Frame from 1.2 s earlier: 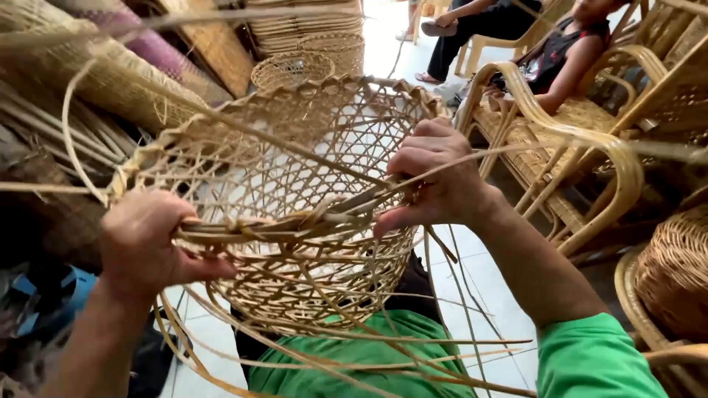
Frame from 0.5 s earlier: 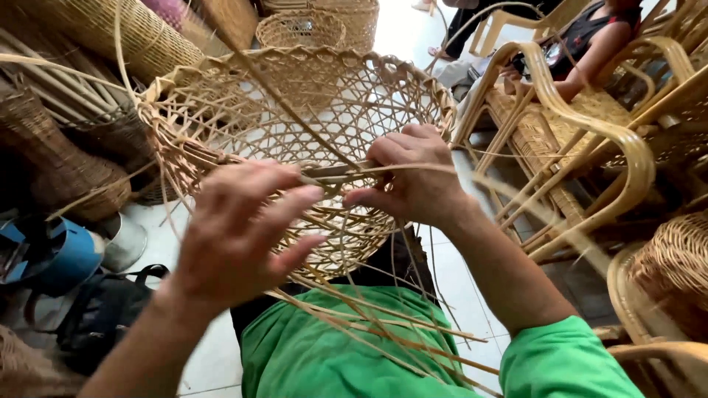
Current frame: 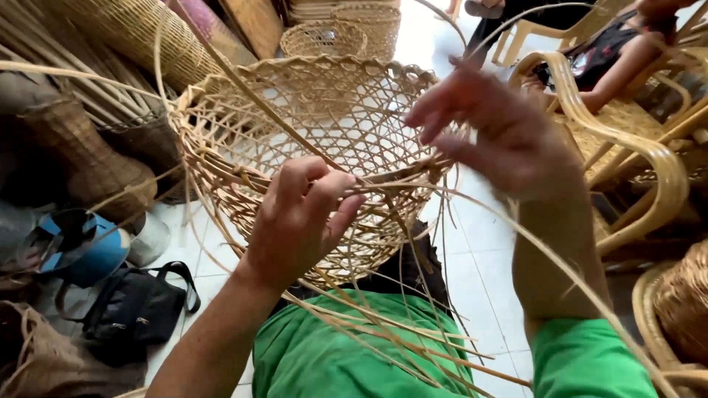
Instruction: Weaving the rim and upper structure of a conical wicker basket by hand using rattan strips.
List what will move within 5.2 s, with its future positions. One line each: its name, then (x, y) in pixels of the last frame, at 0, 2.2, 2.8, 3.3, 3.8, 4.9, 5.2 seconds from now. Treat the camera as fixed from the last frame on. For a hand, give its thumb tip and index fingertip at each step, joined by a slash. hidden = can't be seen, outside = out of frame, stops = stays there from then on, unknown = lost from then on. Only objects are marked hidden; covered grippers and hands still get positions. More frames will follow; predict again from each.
open-weave wicker basket: (310, 166) (310, 162) (317, 157) (319, 154) (317, 156) (334, 159) (335, 159)
long rattan strip: (498, 216) hidden hidden (514, 132) (409, 107) (373, 107) (362, 105)
left hand: (358, 197)/(345, 182) (370, 181)/(377, 152) (373, 183)/(379, 153) (367, 186)/(373, 158) (360, 184)/(363, 149) (339, 172)/(346, 135) (339, 173)/(343, 132)

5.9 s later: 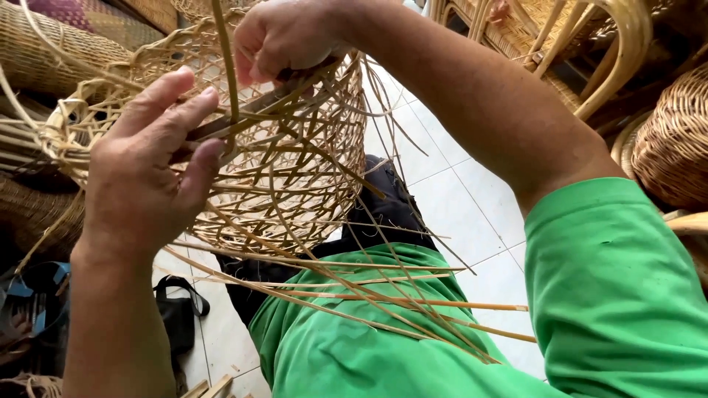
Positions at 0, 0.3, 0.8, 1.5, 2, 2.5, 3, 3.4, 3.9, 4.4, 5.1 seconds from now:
open-weave wicker basket: (227, 133) (253, 139) (256, 138) (257, 138) (250, 141) (253, 143) (244, 141) (252, 135) (251, 138) (248, 137) (249, 146)
long rattan strip: (227, 61) (210, 70) (228, 66) (225, 39) (232, 29) (230, 19) (330, 111) (395, 166) (437, 181) (429, 76) outside
left hand: (218, 139)/(209, 90) (201, 130)/(198, 94) (243, 111)/(215, 101) (241, 111)/(215, 107) (238, 111)/(216, 101) (272, 132)/(220, 84) (266, 117)/(222, 56) (268, 124)/(235, 57) (269, 130)/(234, 62) (282, 140)/(230, 57) (294, 144)/(255, 91)
right hand: (260, 80)/(252, 84) (254, 81)/(246, 89) (263, 87)/(255, 91) (253, 48)/(263, 80) (338, 122)/(313, 95) (326, 83)/(315, 43) (363, 141)/(382, 151) (498, 266)/(499, 237) (355, 145)/(324, 113) (378, 64)/(343, 127) outside/(341, 24)

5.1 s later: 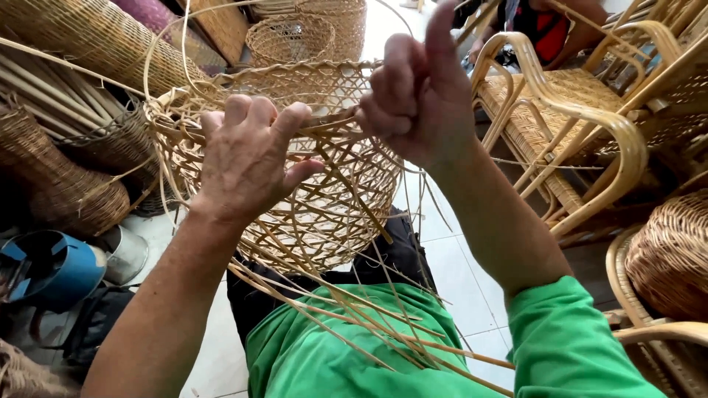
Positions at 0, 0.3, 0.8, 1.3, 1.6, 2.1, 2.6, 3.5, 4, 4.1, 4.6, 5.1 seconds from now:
open-weave wicker basket: (285, 164) (284, 167) (283, 170) (286, 166) (269, 155) (270, 155) (257, 156) (262, 153) (262, 150) stops
long rattan strip: (470, 28) (519, 106) (449, 198) (398, 196) (382, 158) (292, 71) (289, 78) (284, 87) (273, 96) (274, 96) (271, 103) (273, 103)
left hand: (324, 171)/(305, 119) (327, 171)/(304, 109) (323, 165)/(291, 116) (322, 168)/(287, 118) (318, 168)/(289, 121) (299, 182)/(251, 145) (285, 181)/(249, 152) (294, 176)/(258, 147) (295, 174)/(258, 146) (299, 174)/(259, 146) (298, 172)/(259, 151) (302, 175)/(263, 157)
right hand: (455, 18)/(408, 95) (463, 106)/(403, 136) (424, 202)/(406, 172) (396, 220)/(402, 231) (364, 167)/(367, 181) (364, 107)/(364, 96) unknown

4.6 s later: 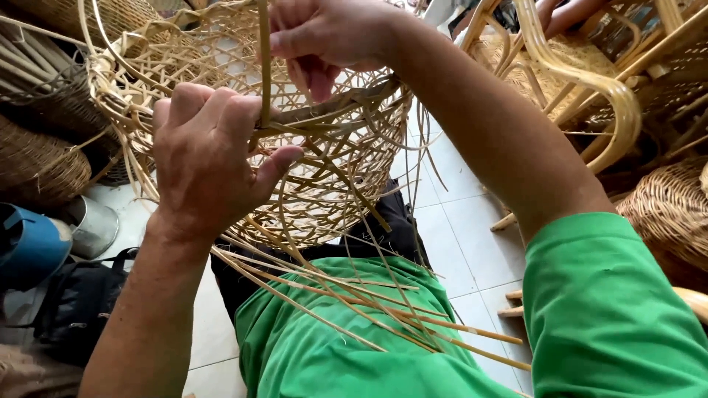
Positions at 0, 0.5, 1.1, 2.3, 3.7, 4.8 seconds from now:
long rattan strip: (265, 61) (270, 61) (272, 63) (275, 57) (267, 44) (295, 71)
left hand: (306, 150)/(256, 122) (310, 153)/(261, 130) (315, 149)/(266, 122) (324, 154)/(277, 127) (323, 144)/(278, 125) (324, 164)/(279, 134)
right hand: (274, 46)/(274, 63) (297, 124)/(298, 134) (271, 64)/(266, 73) (295, 135)/(314, 142) (297, 144)/(308, 146) (308, 115)/(325, 135)

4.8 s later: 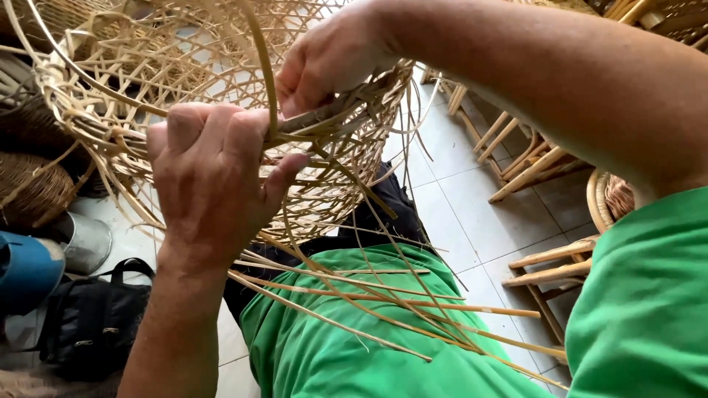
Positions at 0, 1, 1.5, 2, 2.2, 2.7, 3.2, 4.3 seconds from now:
open-weave wicker basket: (230, 111) (245, 117) (248, 123) (244, 129) (238, 134) (241, 126) (243, 118) (255, 126)
long rattan strip: (263, 61) (250, 28) (412, 196) (417, 164) (407, 170) (546, 158) outside (36, 28)
left hand: (307, 164)/(254, 135) (295, 149)/(253, 117) (287, 108)/(249, 88) (303, 109)/(289, 30) (292, 105)/(284, 48) (287, 122)/(287, 81) (326, 148)/(310, 99) (185, 52)/(180, 58)
right hand: (284, 109)/(306, 129) (345, 137)/(317, 105) (533, 296)/(488, 264) (369, 155)/(355, 157) (466, 137)/(424, 199) (512, 185)/(401, 197) (480, 143)/(438, 233) (275, 76)/(284, 92)

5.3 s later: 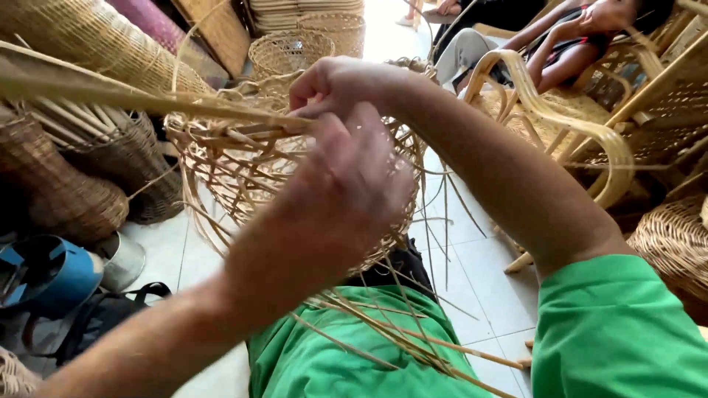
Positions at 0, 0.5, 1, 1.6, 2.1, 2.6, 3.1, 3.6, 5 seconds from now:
open-weave wicker basket: (297, 164) (295, 163) (291, 164) (291, 162) (297, 155) (305, 149) (309, 150) (314, 141) (301, 140)
long rattan strip: (188, 107) (263, 187) (223, 196) (301, 130) (327, 161) (298, 173) (308, 184) (249, 92) (267, 144)
left hand: (353, 171)/(383, 147) (276, 195)/(275, 180) (194, 217)/(196, 204) (271, 183)/(271, 170) (300, 182)/(302, 178) (292, 170)/(292, 153) (302, 117)/(277, 138) (257, 42)/(259, 51) (275, 145)/(268, 161)
right hand: (299, 118)/(313, 127) (286, 133)/(300, 138) (305, 126)/(307, 135) (301, 131)/(307, 135) (301, 134)/(309, 138) (294, 134)/(295, 147) (298, 143)/(311, 155) (298, 157)/(306, 154) (309, 158)/(306, 156)

